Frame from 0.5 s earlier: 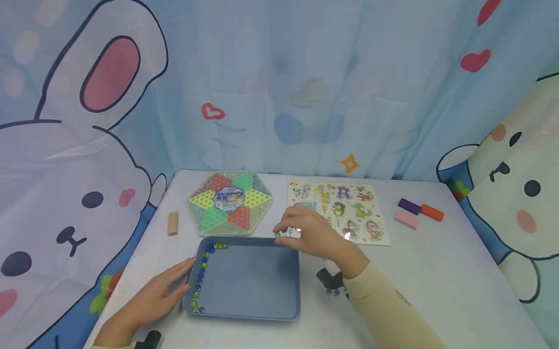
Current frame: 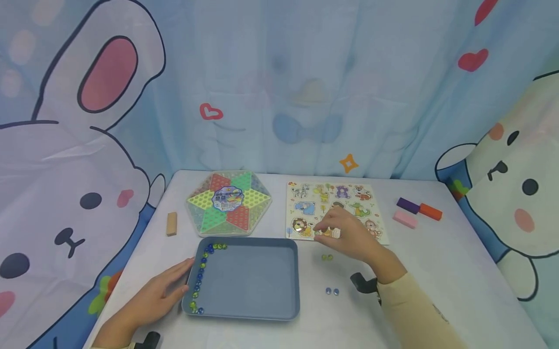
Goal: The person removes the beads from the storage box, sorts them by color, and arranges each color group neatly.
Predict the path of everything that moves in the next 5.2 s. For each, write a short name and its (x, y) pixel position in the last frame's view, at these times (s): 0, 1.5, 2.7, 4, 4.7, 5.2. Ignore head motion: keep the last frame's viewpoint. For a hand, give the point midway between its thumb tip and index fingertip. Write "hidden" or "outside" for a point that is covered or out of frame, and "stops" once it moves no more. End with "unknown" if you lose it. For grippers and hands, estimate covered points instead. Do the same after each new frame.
green glass bead: (317, 233) (336, 257) stops
right hand: (322, 237) (341, 259) (254, 264) (212, 312) (209, 312) (217, 308)

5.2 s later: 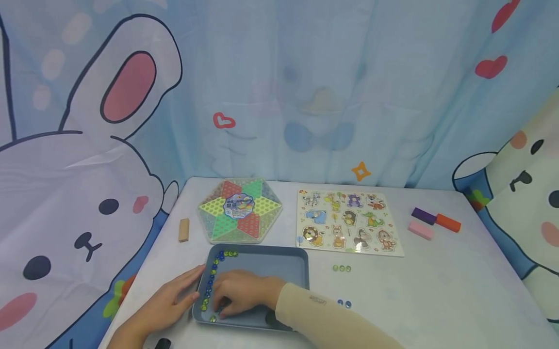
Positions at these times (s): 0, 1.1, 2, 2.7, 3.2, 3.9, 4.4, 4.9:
blue glass bead: hidden (274, 259) (352, 283) (356, 302) (356, 304) hidden hidden (356, 304)
right hand: (226, 316) (280, 265) (356, 287) (360, 305) (362, 302) (312, 267) (251, 284) (230, 314)

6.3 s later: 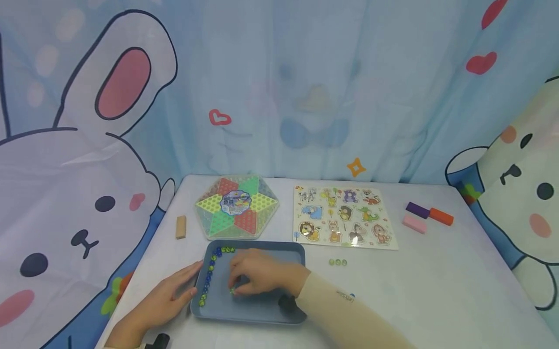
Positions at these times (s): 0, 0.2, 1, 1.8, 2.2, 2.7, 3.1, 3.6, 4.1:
green glass bead: (233, 290) (244, 275) (299, 244) (346, 252) (350, 260) stops
right hand: (241, 293) (252, 277) (307, 247) (353, 255) (357, 264) (358, 264) (349, 250) (282, 252) (236, 282)

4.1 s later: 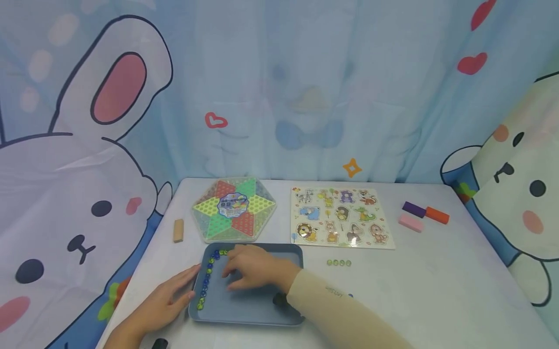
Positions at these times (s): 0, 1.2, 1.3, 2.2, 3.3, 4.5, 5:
green glass bead: (200, 306) (207, 316) (208, 317) (235, 279) (331, 242) (355, 264) (355, 265)
right hand: (234, 284) (216, 318) (217, 318) (243, 280) (338, 245) (363, 265) (366, 252)

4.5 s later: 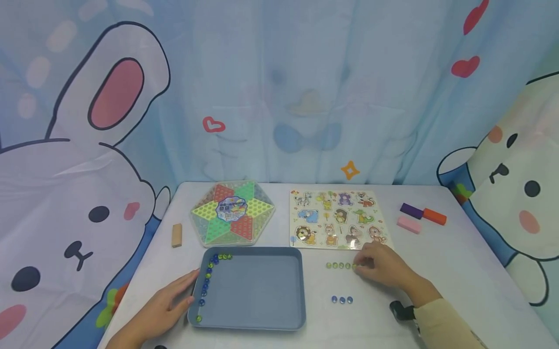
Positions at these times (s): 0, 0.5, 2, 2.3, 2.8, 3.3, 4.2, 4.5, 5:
green glass bead: (199, 318) (199, 318) (199, 318) (199, 318) (200, 320) (213, 320) (262, 260) (288, 250) (324, 246)
right hand: (362, 267) (365, 254) (217, 312) (216, 320) (215, 322) (221, 320) (271, 263) (297, 253) (332, 248)

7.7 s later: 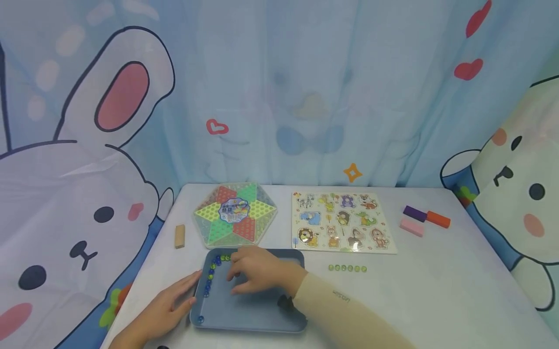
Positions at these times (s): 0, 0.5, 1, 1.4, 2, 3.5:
blue glass bead: (201, 319) (201, 319) (203, 322) (207, 320) (234, 278) (349, 275)
right hand: (239, 287) (217, 313) (213, 322) (216, 321) (242, 280) (356, 279)

